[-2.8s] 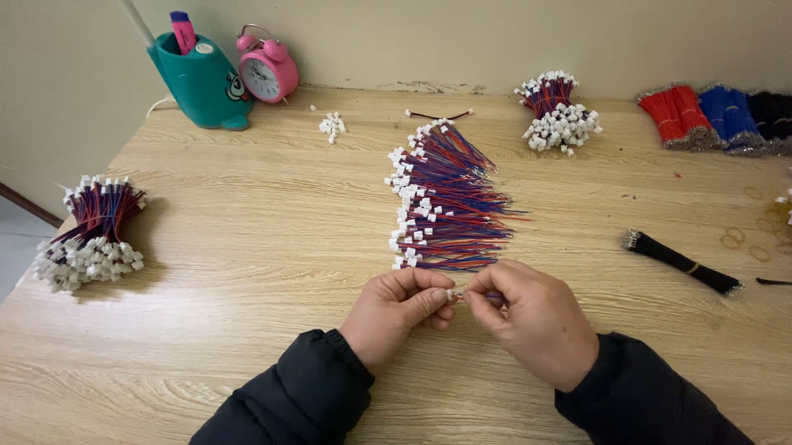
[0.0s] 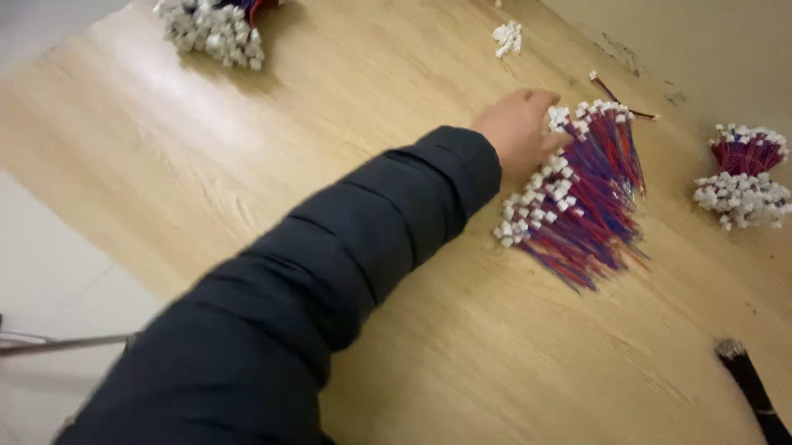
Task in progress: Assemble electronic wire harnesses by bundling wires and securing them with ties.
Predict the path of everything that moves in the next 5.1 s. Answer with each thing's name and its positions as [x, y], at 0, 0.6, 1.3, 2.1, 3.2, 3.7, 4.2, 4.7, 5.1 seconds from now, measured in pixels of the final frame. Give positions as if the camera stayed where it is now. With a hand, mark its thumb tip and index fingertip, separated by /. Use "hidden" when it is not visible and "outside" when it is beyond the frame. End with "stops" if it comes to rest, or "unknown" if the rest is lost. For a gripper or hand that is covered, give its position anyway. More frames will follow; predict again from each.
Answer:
black wire bundle: [755, 393] [755, 393] [755, 393] [590, 276] [578, 233] [575, 232] [582, 216] [578, 227] [566, 223]
loose pile of red and blue wires with white connectors: [579, 192] [557, 214] [504, 299] [516, 310] stops
yellow rubber band: [765, 414] [765, 414] [765, 414] hidden [591, 235] [592, 235] [588, 216] [589, 227] [587, 226]
left hand: [568, 140]/[555, 101] [574, 191]/[579, 134] [524, 252]/[538, 183] [614, 311]/[626, 290] [600, 254]/[599, 246] [588, 248]/[580, 223] [598, 236]/[614, 246] [588, 238]/[576, 257] [586, 236]/[583, 234]

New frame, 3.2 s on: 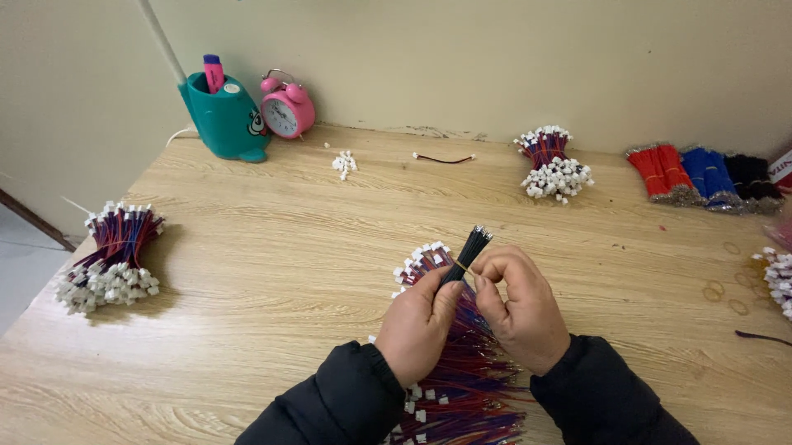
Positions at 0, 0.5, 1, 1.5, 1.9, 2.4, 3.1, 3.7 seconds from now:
black wire bundle: [459, 268] [457, 269] [449, 258] [455, 265] [448, 265] [478, 290] [456, 275] [457, 295]
yellow rubber band: [464, 267] [467, 265] [454, 255] [459, 262] [455, 263] [504, 285] hidden hidden
left hand: [459, 284]/[465, 275] [455, 283]/[439, 268] [444, 276]/[465, 273] [448, 277]/[450, 294] [446, 277]/[451, 272] [468, 301]/[456, 283] [455, 287]/[459, 281] [455, 313]/[459, 288]
right hand: [481, 279]/[483, 287] [473, 277]/[479, 283] [492, 264]/[492, 270] [471, 274]/[472, 270] [474, 281]/[472, 282] [524, 244]/[523, 254] [506, 257]/[504, 258] [648, 260]/[651, 260]

